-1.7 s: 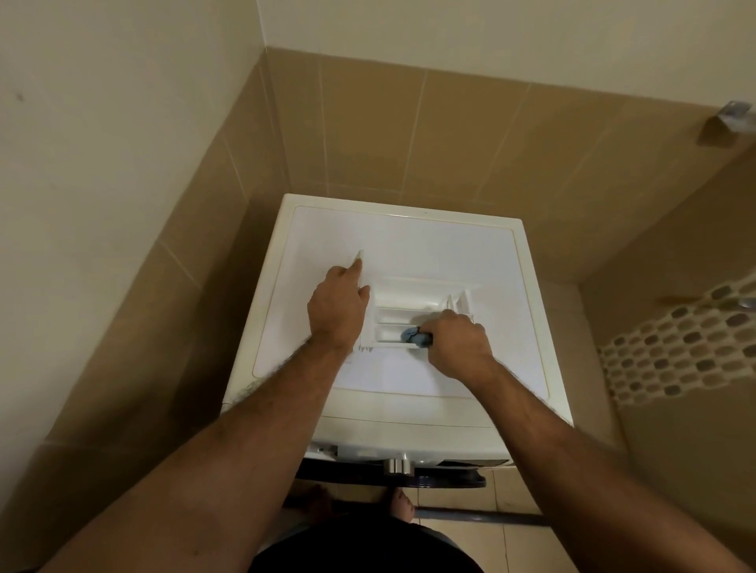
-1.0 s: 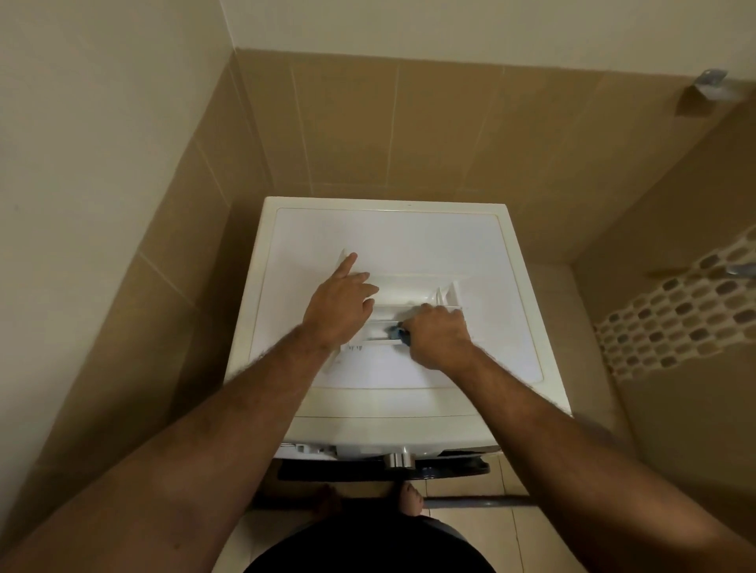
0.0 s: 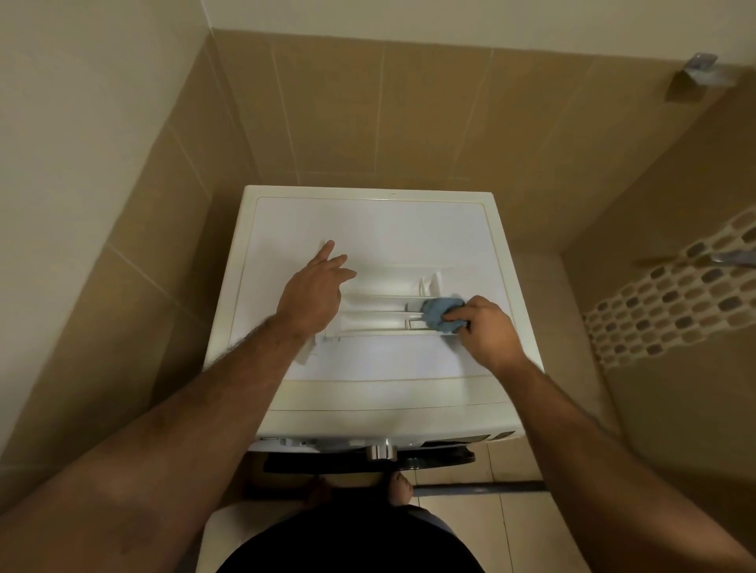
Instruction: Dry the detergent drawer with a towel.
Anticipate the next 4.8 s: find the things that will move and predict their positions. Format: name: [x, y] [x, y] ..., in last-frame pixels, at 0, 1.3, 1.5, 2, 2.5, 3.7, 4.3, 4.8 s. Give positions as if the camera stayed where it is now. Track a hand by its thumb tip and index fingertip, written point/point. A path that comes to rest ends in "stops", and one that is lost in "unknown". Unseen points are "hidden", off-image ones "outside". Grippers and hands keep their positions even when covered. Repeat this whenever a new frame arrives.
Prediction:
blue towel: [443, 314] [356, 307] [357, 306] [396, 326] [422, 310] [355, 275] [388, 301] [403, 292]
left hand: [335, 281]/[354, 268] [325, 259]/[318, 255] [323, 258]/[316, 253] [322, 260]/[313, 250] [324, 259]/[333, 230] [337, 271]/[324, 234] [347, 292]/[328, 239] [343, 287]/[329, 237]
right hand: [475, 323]/[452, 313] [359, 310]/[359, 311] [356, 306]/[348, 300] [386, 325]/[398, 329] [439, 313]/[431, 312] [379, 289]/[351, 278] [419, 310]/[409, 311] [413, 272]/[415, 283]

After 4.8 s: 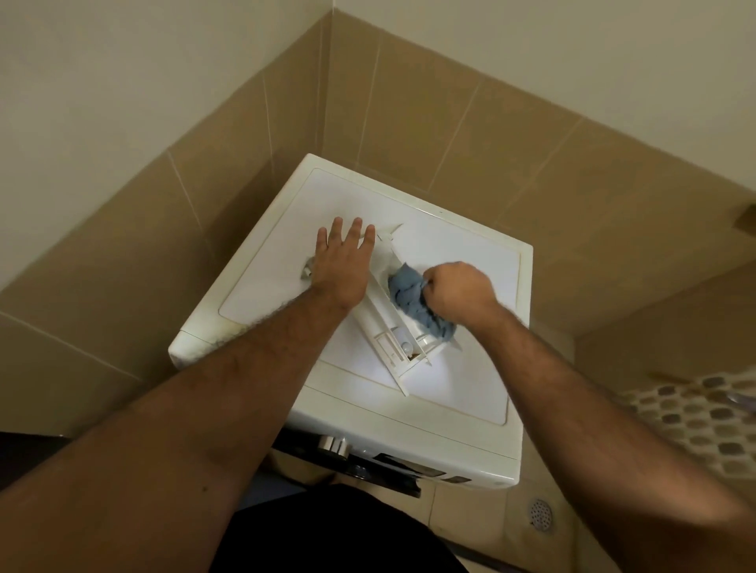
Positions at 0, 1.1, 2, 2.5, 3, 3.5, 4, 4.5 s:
white plastic detergent drawer: [384, 302] [375, 300] [380, 300] [379, 299] [383, 303] [370, 296] [369, 298] [379, 298]
blue towel: [416, 300] [403, 291] [418, 328] [388, 352] [432, 281] [396, 275] [400, 284] [409, 288]
left hand: [362, 274]/[368, 223] [352, 261]/[367, 216] [356, 264]/[369, 217] [357, 267]/[371, 218] [378, 270]/[377, 237] [385, 368]/[347, 282] [373, 376]/[342, 281] [372, 374]/[350, 278]
right hand: [433, 285]/[431, 296] [409, 322]/[401, 308] [424, 351]/[413, 349] [384, 375]/[379, 377] [444, 276]/[439, 281] [391, 263]/[391, 263] [398, 268]/[395, 281] [412, 276]/[408, 291]

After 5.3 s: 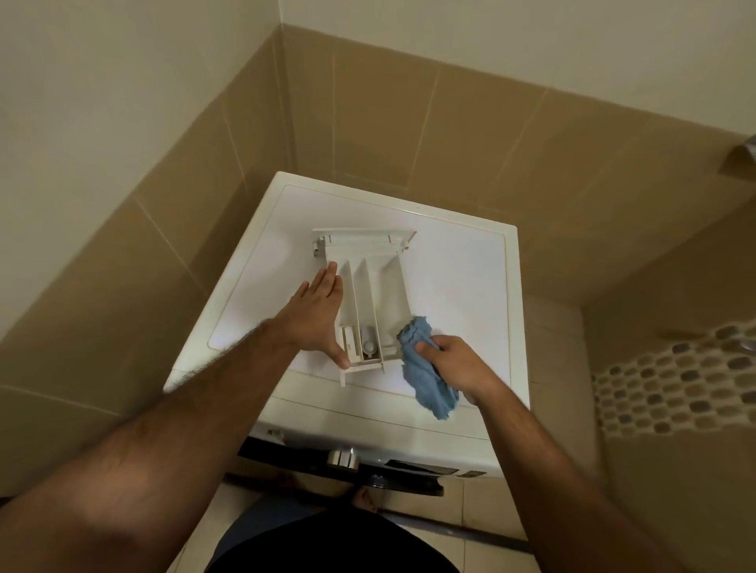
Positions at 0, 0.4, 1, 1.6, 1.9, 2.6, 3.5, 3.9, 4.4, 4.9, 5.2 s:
white plastic detergent drawer: [370, 297] [369, 294] [361, 304] [354, 298] [351, 300] [354, 301] [357, 298] [356, 265] [358, 267] [345, 286] [351, 290]
blue towel: [425, 369] [431, 300] [361, 266] [316, 260] [323, 308] [340, 400] [346, 329] [377, 341] [391, 348] [449, 337] [420, 307]
left hand: [353, 363]/[338, 271] [372, 351]/[340, 275] [326, 293]/[311, 281] [305, 285]/[320, 299] [290, 260]/[326, 292] [300, 257]/[330, 287] [314, 256]/[340, 286] [334, 267]/[342, 282] [353, 271]/[353, 278] [353, 284]/[326, 273] [358, 288]/[328, 275]
right hand: [416, 343]/[413, 362] [434, 278]/[427, 290] [367, 266]/[366, 261] [318, 264]/[316, 260] [319, 301]/[314, 303] [337, 362]/[327, 358] [330, 353]/[348, 330] [377, 312]/[375, 316] [399, 312]/[388, 302] [462, 314]/[455, 315] [426, 297]/[426, 287]

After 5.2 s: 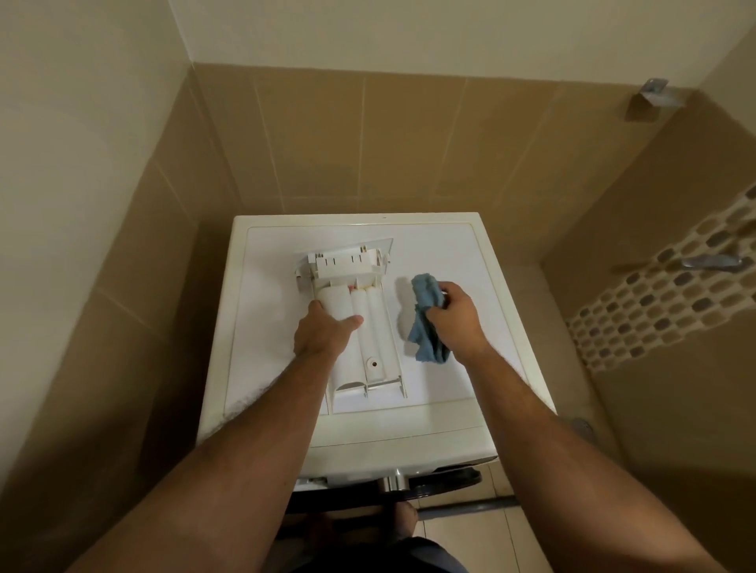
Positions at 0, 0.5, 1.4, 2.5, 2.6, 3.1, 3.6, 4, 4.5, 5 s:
blue towel: [428, 318] [379, 301] [375, 317] [377, 314] [358, 309] [347, 298] [351, 298] [361, 333] [364, 360] [359, 363]
left hand: [362, 315]/[326, 311] [344, 316]/[322, 307] [343, 315]/[320, 308] [343, 316]/[322, 308] [344, 315]/[323, 309] [343, 315]/[322, 309] [341, 316]/[321, 309] [341, 314]/[321, 309] [340, 314]/[320, 310] [317, 308]/[307, 310]
right hand: [430, 306]/[427, 297] [392, 295]/[394, 287] [378, 311]/[376, 319] [374, 297]/[385, 290] [359, 294]/[362, 295] [358, 303]/[355, 296] [359, 303]/[361, 302] [367, 343]/[366, 333] [368, 369]/[367, 360] [373, 364]/[365, 347]

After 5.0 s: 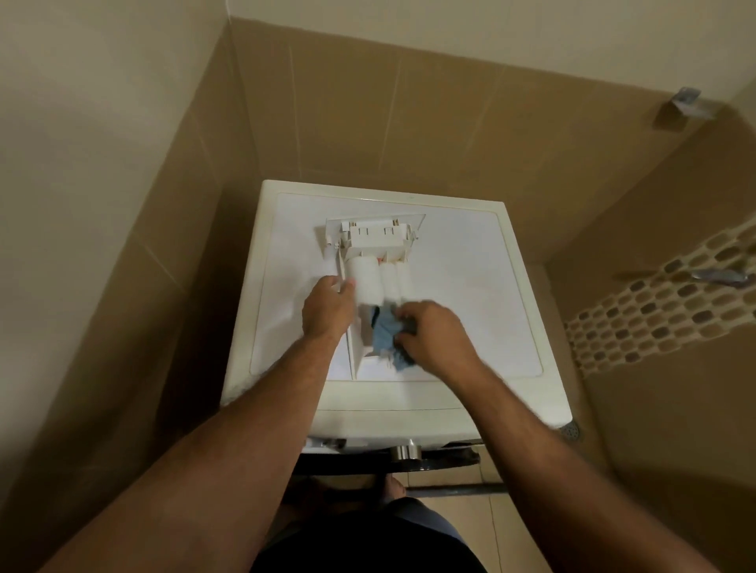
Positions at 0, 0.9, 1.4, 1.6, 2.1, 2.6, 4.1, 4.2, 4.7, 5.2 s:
white plastic detergent drawer: [379, 293] [386, 290] [389, 292] [389, 291] [389, 291] [390, 290] [388, 289] [384, 288] [396, 296] [381, 292]
blue towel: [391, 332] [382, 276] [380, 274] [377, 262] [377, 260] [369, 270] [370, 339] [370, 334] [388, 285] [394, 225]
left hand: [350, 276]/[337, 278] [390, 259]/[358, 264] [392, 248]/[356, 249] [373, 253]/[358, 253] [384, 254]/[362, 258] [384, 269]/[339, 289] [370, 356]/[354, 377] [360, 352]/[340, 356] [394, 302]/[377, 261] [382, 307]/[352, 268]
right hand: [406, 334]/[397, 318] [407, 327]/[401, 301] [409, 323]/[402, 298] [408, 322]/[401, 297] [407, 322]/[400, 297] [407, 323]/[401, 299] [407, 325]/[401, 299] [406, 325]/[399, 302] [399, 296]/[387, 270] [413, 234]/[404, 218]

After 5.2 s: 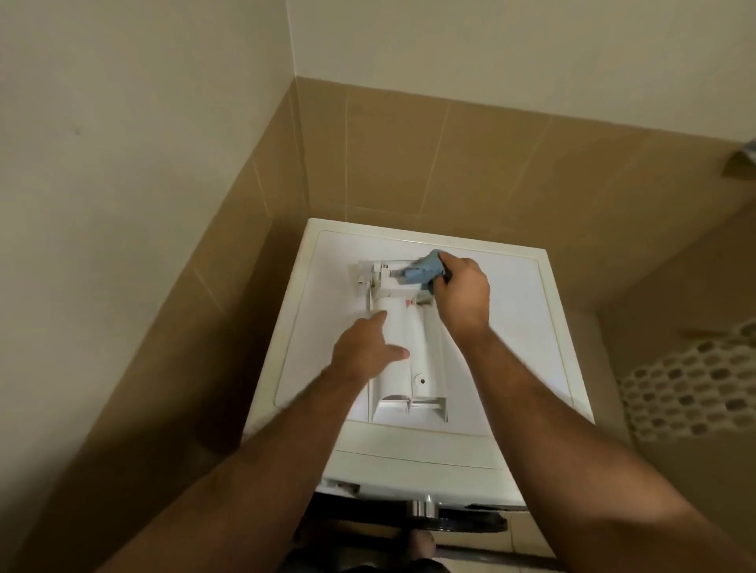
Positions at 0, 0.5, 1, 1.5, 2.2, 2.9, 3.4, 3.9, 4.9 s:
blue towel: [425, 271] [369, 277] [384, 273] [410, 274] [410, 274] [445, 279] [429, 274] [414, 305] [369, 279]
left hand: [408, 351]/[381, 309] [402, 356]/[382, 313] [400, 356]/[378, 309] [402, 350]/[373, 296] [386, 282]/[373, 251] [384, 282]/[372, 256] [386, 283]/[372, 256] [385, 283]/[372, 258] [366, 269]/[370, 272]
right hand: [444, 281]/[436, 264] [380, 285]/[374, 277] [391, 268]/[403, 273] [414, 267]/[426, 273] [411, 275]/[414, 270] [448, 271]/[448, 285] [437, 273]/[440, 271] [430, 293]/[424, 303] [389, 286]/[380, 272]

